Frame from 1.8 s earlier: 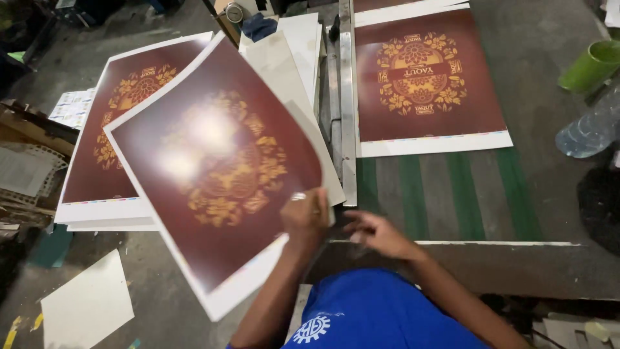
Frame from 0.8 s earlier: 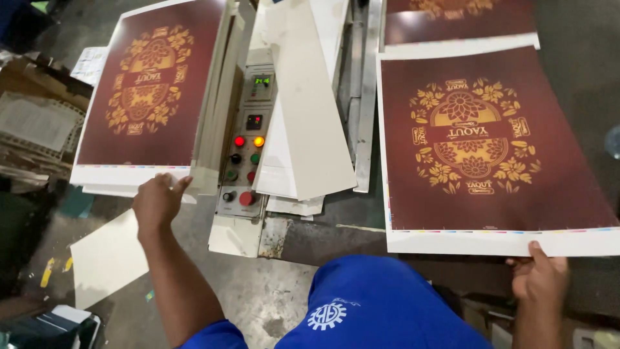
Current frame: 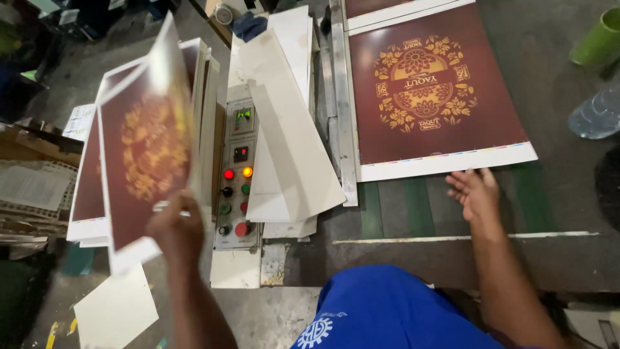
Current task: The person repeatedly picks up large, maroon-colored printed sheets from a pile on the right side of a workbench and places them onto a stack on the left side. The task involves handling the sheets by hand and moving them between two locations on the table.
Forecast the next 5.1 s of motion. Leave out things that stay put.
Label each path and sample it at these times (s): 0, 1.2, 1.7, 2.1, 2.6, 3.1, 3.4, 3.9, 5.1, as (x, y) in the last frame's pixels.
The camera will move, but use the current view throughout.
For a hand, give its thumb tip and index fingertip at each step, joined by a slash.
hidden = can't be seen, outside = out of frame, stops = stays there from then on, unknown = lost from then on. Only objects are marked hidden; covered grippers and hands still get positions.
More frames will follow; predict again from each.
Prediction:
maroon printed sheet: (150, 147) (423, 122) (437, 117) (404, 32) (404, 32) (404, 32) (404, 32) (404, 32) hidden
maroon printed sheet: (95, 170) (95, 170) (141, 123) (162, 150) (277, 163) (400, 128) (441, 131) (432, 108) (406, 20)
maroon printed sheet: hidden hidden hidden (94, 163) (94, 163) (94, 163) (94, 163) (140, 127) (372, 130)
left hand: (186, 192)/(190, 199) (183, 209)/(162, 223) (136, 199)/(139, 211) (208, 194)/(208, 202) (392, 196)/(377, 199) (211, 181)/(200, 184) (188, 207)/(167, 208) (140, 197)/(139, 211) (250, 181)/(245, 175)
right hand: (466, 171)/(474, 165) (499, 217)/(504, 209) (492, 210)/(496, 200) (464, 191)/(470, 180) (368, 231)/(366, 228) (486, 212)/(491, 201) (527, 225)/(535, 217) (496, 189)/(499, 182) (456, 206)/(455, 198)

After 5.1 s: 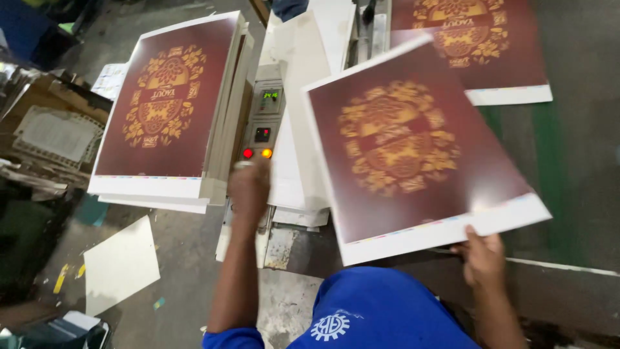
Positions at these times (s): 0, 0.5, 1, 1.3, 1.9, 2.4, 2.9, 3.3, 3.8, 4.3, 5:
maroon printed sheet: (399, 138) (473, 148) (469, 121) (456, 39) (456, 39) (456, 39) (456, 39) hidden hidden hidden hidden
maroon printed sheet: (165, 96) (158, 98) (179, 108) (217, 127) (343, 142) (453, 141) (465, 141) (451, 47) stops
maroon printed sheet: hidden hidden (164, 120) (164, 120) (164, 120) (164, 120) (179, 100) (181, 113) (274, 153) (378, 137) (459, 138)
left hand: (267, 168)/(263, 162) (189, 185)/(174, 194) (192, 162)/(188, 176) (268, 183)/(268, 185) (383, 211)/(379, 192) (205, 177)/(182, 174) (165, 173)/(162, 185) (192, 174)/(192, 185) (386, 197)/(375, 202) (272, 170)/(269, 165) (185, 179)/(179, 187)
right hand: (468, 228)/(469, 220) (533, 256)/(539, 252) (501, 212)/(506, 206) (472, 211)/(480, 202) (408, 225)/(403, 223) (519, 250)/(524, 242) (510, 246)/(513, 236) (498, 206)/(509, 199) (374, 243)/(370, 227) (456, 226)/(455, 221) (518, 245)/(522, 238)

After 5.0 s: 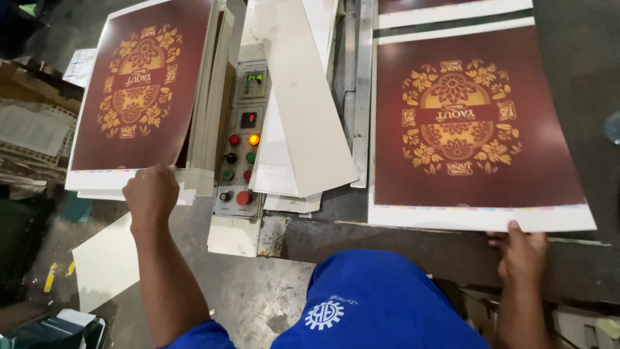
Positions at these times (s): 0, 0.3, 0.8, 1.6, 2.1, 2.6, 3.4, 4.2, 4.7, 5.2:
maroon printed sheet: (456, 116) (458, 89) outside outside outside outside hidden hidden hidden hidden
maroon printed sheet: (139, 82) (145, 84) (138, 84) (276, 129) (447, 101) (445, 66) outside outside outside hidden
maroon printed sheet: hidden hidden (134, 83) (134, 83) (134, 83) (137, 85) (140, 107) (403, 86) (459, 74) (432, 15)
maroon printed sheet: hidden hidden hidden hidden hidden hidden (199, 103) (178, 111) (174, 102) (136, 123)
left hand: (172, 169)/(167, 177) (153, 170)/(155, 176) (146, 155)/(135, 165) (370, 177)/(354, 168) (192, 176)/(153, 180) (178, 175)/(176, 186) (187, 139)/(184, 144) (293, 201)/(268, 158) (224, 180)/(222, 171) (233, 192)/(232, 182)
right hand: (513, 222)/(517, 215) (504, 177)/(508, 171) (485, 186)/(492, 174) (386, 203)/(380, 200) (502, 216)/(507, 205) (501, 152)/(505, 144) (420, 177)/(419, 162) (485, 189)/(488, 185) (521, 170)/(528, 160) (471, 132)/(469, 127)

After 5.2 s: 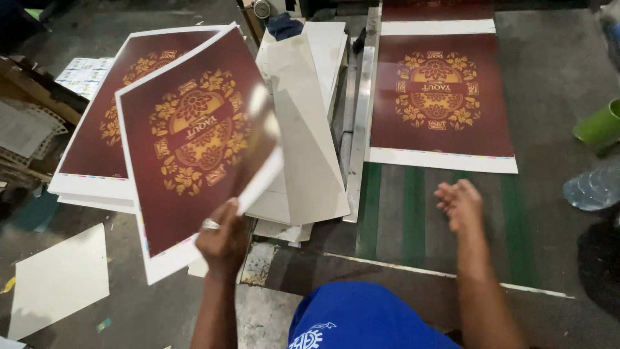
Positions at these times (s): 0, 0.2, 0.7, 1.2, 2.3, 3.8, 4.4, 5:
maroon printed sheet: (197, 132) (248, 123) (386, 150) (448, 166) (468, 68) (468, 68) hidden hidden
maroon printed sheet: (111, 107) (111, 107) (111, 107) (111, 107) (268, 158) (449, 119) (449, 70) (449, 70)
maroon printed sheet: hidden hidden hidden hidden (148, 85) (171, 94) (265, 151) (406, 154)
left hand: (236, 210)/(238, 200) (307, 220)/(308, 209) (244, 188)/(228, 176) (178, 188)/(165, 196) (348, 214)/(340, 219) (154, 175)/(148, 188) (366, 213)/(357, 220) (200, 168)/(192, 169)
right hand: (453, 185)/(451, 181) (383, 215)/(380, 200) (445, 241)/(448, 233) (495, 273)/(501, 265) (358, 246)/(353, 227) (487, 197)/(488, 192) (358, 247)/(354, 232) (474, 249)/(478, 243)

